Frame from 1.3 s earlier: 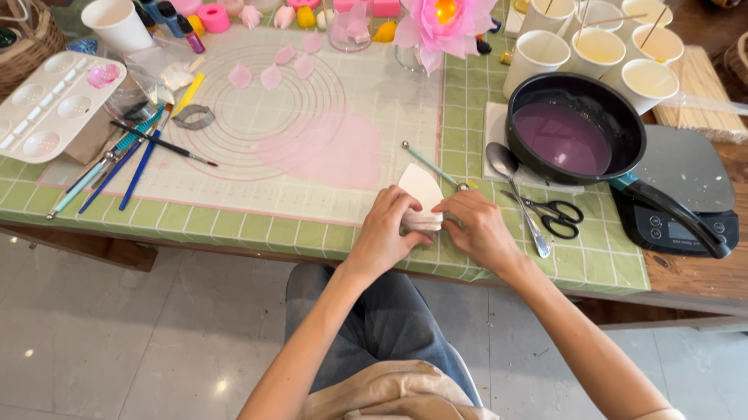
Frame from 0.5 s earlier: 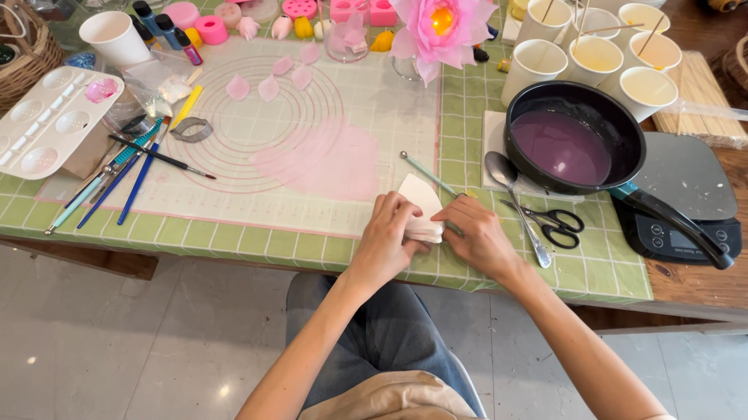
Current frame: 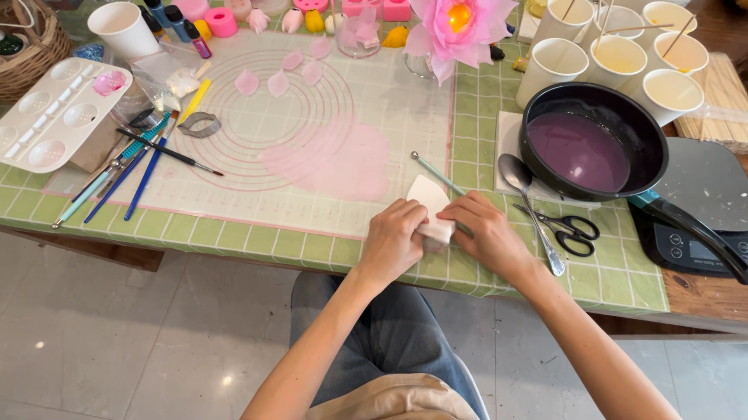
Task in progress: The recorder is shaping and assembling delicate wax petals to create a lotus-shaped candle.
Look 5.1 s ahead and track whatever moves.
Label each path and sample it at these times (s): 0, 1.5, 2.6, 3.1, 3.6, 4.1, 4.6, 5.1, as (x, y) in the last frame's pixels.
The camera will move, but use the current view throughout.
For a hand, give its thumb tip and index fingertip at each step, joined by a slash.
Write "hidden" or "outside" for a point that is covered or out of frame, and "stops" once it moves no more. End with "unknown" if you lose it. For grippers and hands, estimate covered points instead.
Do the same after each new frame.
white leaf-shaped silicone mold half: (430, 204) (431, 201) (437, 209) (433, 209) (431, 203) (436, 214) (439, 232) (442, 205)
left hand: (415, 230)/(418, 226) (423, 229)/(424, 208) (428, 229)/(422, 223) (425, 223)/(428, 219) (431, 221)/(432, 215) (432, 215)/(418, 208) (421, 244)/(420, 226) (420, 202)/(426, 201)
right hand: (456, 234)/(440, 214) (457, 223)/(434, 206) (458, 227)/(450, 214) (453, 226)/(447, 212) (446, 219)/(446, 207) (475, 214)/(459, 234) (450, 248)/(432, 245) (448, 256)/(433, 241)

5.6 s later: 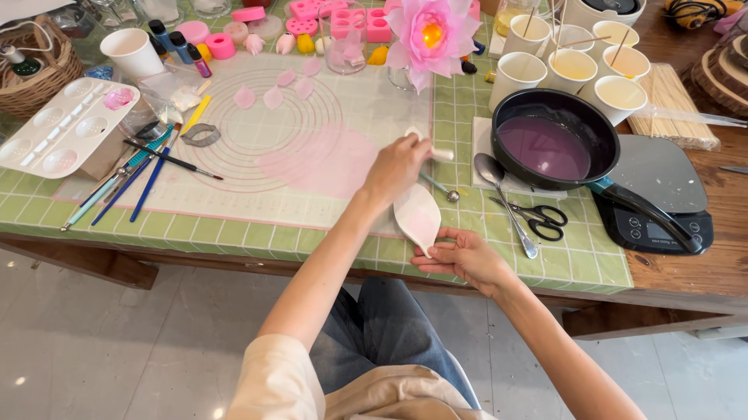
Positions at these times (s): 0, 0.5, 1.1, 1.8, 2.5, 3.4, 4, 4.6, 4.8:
mint-green ball-tipped modeling tool: (435, 183) (435, 183) (435, 183) (424, 182) (432, 209) (459, 248) (462, 250) (458, 257) (457, 257)
thin pink wax petal: (418, 220) (425, 216) (433, 209) (485, 249) (498, 265) (490, 289) (492, 291) (488, 284) (486, 282)
left hand: (429, 152)/(424, 150) (423, 242)/(425, 232) (433, 207)/(434, 207) (403, 175)/(407, 153) (419, 224)/(408, 243) (441, 262)/(447, 266) (445, 262)/(451, 271) (449, 268)/(442, 269) (449, 267)/(436, 270)
right hand: (431, 248)/(424, 242) (430, 244)/(422, 242) (501, 204)/(448, 198) (497, 221)/(474, 199) (544, 230)/(489, 204) (502, 257)/(493, 247) (507, 258)/(497, 249) (490, 255)/(478, 224) (489, 254)/(477, 225)

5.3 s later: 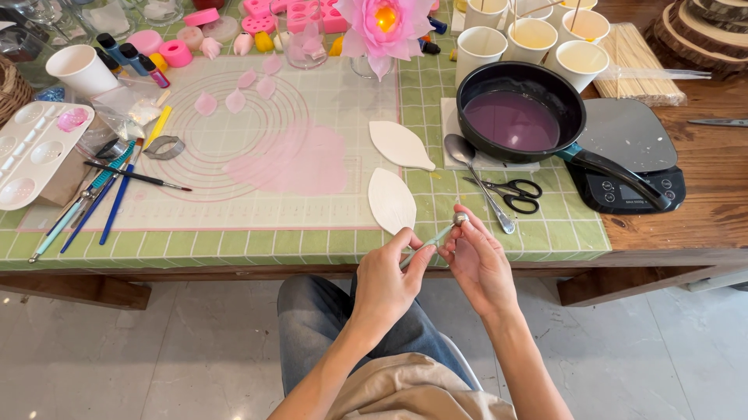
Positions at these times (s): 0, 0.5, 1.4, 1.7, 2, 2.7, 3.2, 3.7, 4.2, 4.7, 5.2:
mint-green ball-tipped modeling tool: (435, 239) (426, 236) (420, 229) (416, 225) (436, 239) (451, 250) (448, 260) (434, 252) (440, 257) (446, 265) (449, 253)
left hand: (433, 247)/(419, 251) (426, 245)/(411, 248) (416, 241)/(406, 251) (412, 237)/(403, 247) (431, 251)/(420, 253) (446, 256)/(427, 275) (443, 270)/(424, 274) (443, 269)/(426, 265) (434, 266)/(416, 276) (443, 277)/(426, 277) (440, 256)/(425, 273)
right hand: (468, 226)/(456, 206) (467, 231)/(459, 207) (478, 231)/(486, 221) (512, 214)/(470, 205) (527, 209)/(462, 194) (518, 216)/(471, 193) (520, 219)/(472, 200) (512, 216)/(465, 203) (507, 218)/(468, 207) (518, 219)/(458, 210) (516, 221)/(461, 211)

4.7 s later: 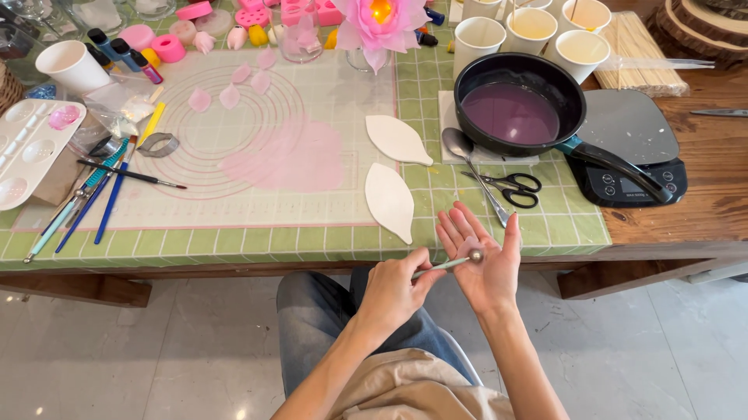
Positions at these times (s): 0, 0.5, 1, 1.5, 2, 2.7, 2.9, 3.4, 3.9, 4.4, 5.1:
mint-green ball-tipped modeling tool: (446, 265) (448, 252) (456, 271) (460, 280) (447, 269) (354, 198) (375, 208) stops
thin pink wax petal: (471, 250) (475, 253) (473, 251) (474, 250) (483, 247) (469, 251) (469, 247) (459, 241) (438, 237) (431, 236) (442, 219)
left hand: (444, 274)/(426, 274) (440, 252)/(425, 269) (448, 280)/(435, 281) (445, 302)/(452, 290) (444, 278)/(434, 274) (359, 203)/(353, 202) (382, 210)/(374, 204) (459, 233)/(447, 234) (435, 228)/(431, 226) (433, 225)/(425, 226) (436, 211)/(436, 208)
right hand: (519, 214)/(458, 206) (517, 216)/(461, 206) (523, 215)/(460, 205) (519, 213)/(457, 208) (529, 210)/(470, 198) (513, 214)/(464, 193) (517, 213)/(475, 186) (502, 208)/(469, 179) (459, 235)/(454, 224) (465, 224)/(460, 225) (496, 227)/(494, 203)

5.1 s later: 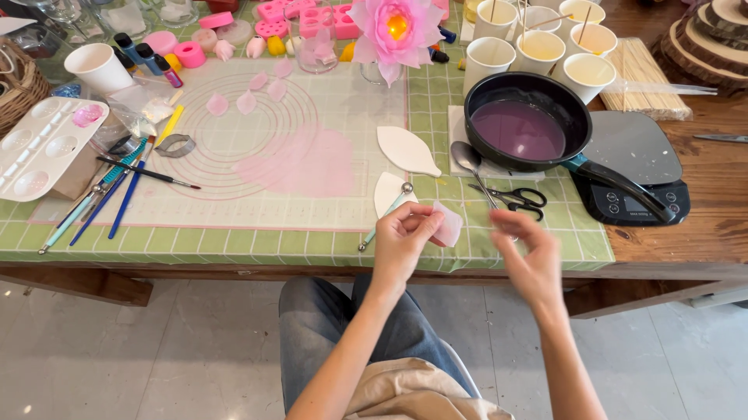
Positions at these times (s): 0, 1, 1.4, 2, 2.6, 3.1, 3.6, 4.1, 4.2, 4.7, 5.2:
thin pink wax petal: (445, 225) (448, 259) (446, 261) (443, 259) (443, 240) (445, 237) (389, 192) (211, 97) (213, 95) (219, 84) (227, 73)
left hand: (440, 217)/(439, 215) (434, 239)/(440, 238) (433, 244)/(434, 242) (433, 242)/(433, 240) (435, 243)/(428, 241) (439, 249)/(426, 244) (381, 197)/(375, 200) (212, 100)/(207, 108) (211, 99)/(204, 105) (211, 77)/(203, 76) (294, 119)/(307, 113)
right hand: (497, 236)/(496, 213) (451, 253)/(434, 260) (449, 255)/(432, 263) (449, 252)/(430, 252) (453, 244)/(451, 228) (459, 233)/(453, 226) (451, 214)/(445, 194) (482, 198)/(475, 195) (466, 205)/(461, 198) (441, 200)/(432, 196) (417, 179)/(415, 171)

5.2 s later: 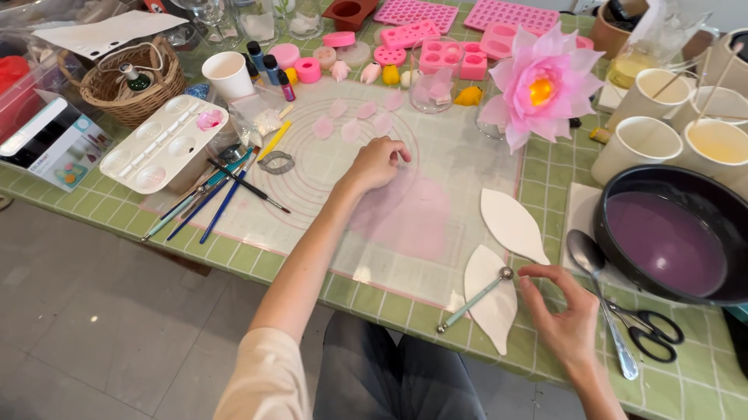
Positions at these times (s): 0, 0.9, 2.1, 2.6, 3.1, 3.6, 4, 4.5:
white leaf-shaped silicone mold half: (513, 225) (513, 225) (513, 225) (513, 225) (513, 225) (513, 225) (519, 224) (448, 273)
mint-green ball-tipped modeling tool: (473, 301) (472, 293) (578, 280) (566, 281) (528, 265) (548, 257) (579, 257) (502, 211)
thin pink wax petal: hidden (406, 167) hidden (497, 296) (499, 302) stops
left hand: (390, 165)/(405, 161) (403, 169)/(411, 163) (502, 295)/(510, 287) (500, 329)/(506, 316) (503, 337)/(504, 321) (489, 285)/(495, 278) (500, 232)/(509, 187) (434, 259)/(425, 248)
right hand: (527, 282)/(526, 270) (486, 290)/(480, 264) (577, 297)/(565, 280) (567, 297)/(555, 277) (535, 281)/(525, 262) (550, 275)/(542, 255) (582, 273)/(578, 253) (510, 222)/(513, 211)

